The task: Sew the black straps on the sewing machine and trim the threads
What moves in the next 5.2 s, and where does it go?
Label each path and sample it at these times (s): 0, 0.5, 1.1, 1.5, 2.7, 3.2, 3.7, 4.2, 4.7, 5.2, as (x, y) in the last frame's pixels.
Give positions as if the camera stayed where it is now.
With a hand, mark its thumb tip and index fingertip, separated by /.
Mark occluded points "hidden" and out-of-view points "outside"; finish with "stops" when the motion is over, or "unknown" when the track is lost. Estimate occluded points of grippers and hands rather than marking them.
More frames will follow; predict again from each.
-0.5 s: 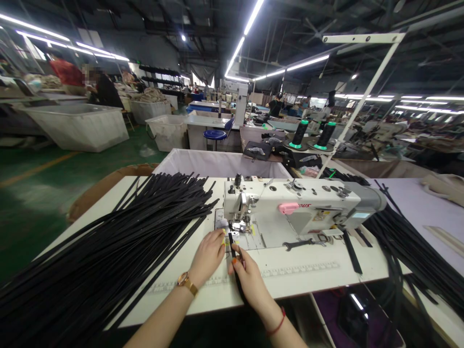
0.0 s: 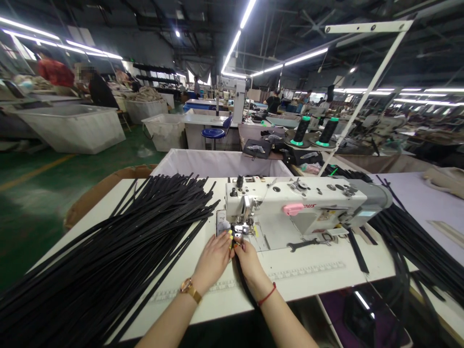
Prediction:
black strap: (239, 271) (239, 271) (239, 271) (240, 273) hidden (238, 251) (237, 253) (211, 222) (209, 221) (207, 221)
thread snips: (244, 255) (243, 248) (243, 248) (244, 250) hidden (254, 281) (254, 280) (224, 243) (219, 235) (220, 235)

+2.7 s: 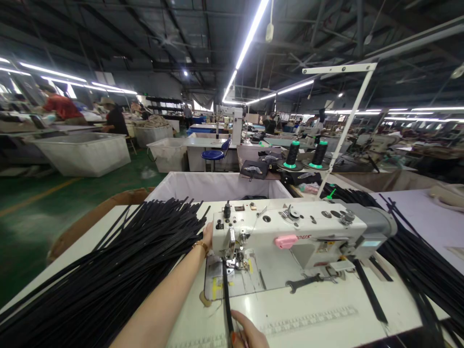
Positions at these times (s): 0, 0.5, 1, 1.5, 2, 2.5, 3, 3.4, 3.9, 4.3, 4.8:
black strap: hidden (225, 294) (224, 297) (196, 257) (195, 255) (192, 256) (177, 282) (153, 322) (142, 342) outside outside
thread snips: hidden (243, 338) (242, 338) (209, 284) (205, 273) (206, 274) (183, 338) outside outside outside outside

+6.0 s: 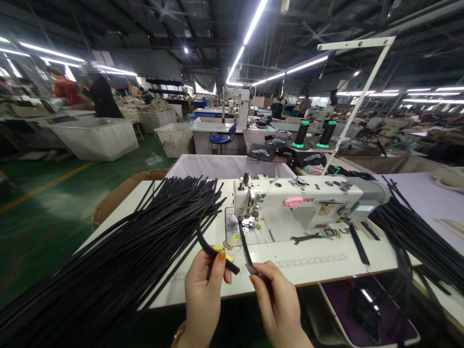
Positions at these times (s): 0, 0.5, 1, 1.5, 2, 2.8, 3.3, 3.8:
thread snips: (255, 274) (252, 276) hidden hidden hidden (244, 283) (248, 281) (244, 282)
right hand: (256, 280)/(253, 270) (258, 277)/(249, 276) (242, 289)/(237, 289) (244, 286)/(241, 284) (245, 287)/(243, 284) (246, 291)/(244, 279) (252, 289)/(250, 278) (247, 289)/(245, 277)

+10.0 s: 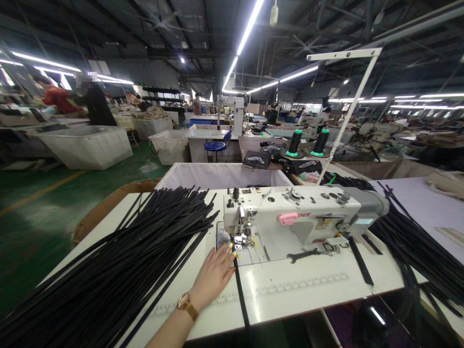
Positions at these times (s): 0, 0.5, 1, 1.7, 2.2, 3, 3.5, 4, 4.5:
black strap: (240, 288) (240, 289) (239, 291) (235, 262) (231, 244) (230, 236) (229, 237) (229, 238) (226, 241)
thread snips: hidden hidden (277, 320) (274, 278) stops
left hand: (233, 268)/(237, 254) (233, 268)/(237, 254) (233, 268)/(237, 255) (232, 267)/(237, 253) (231, 266)/(236, 254) (224, 234)/(229, 233) unknown

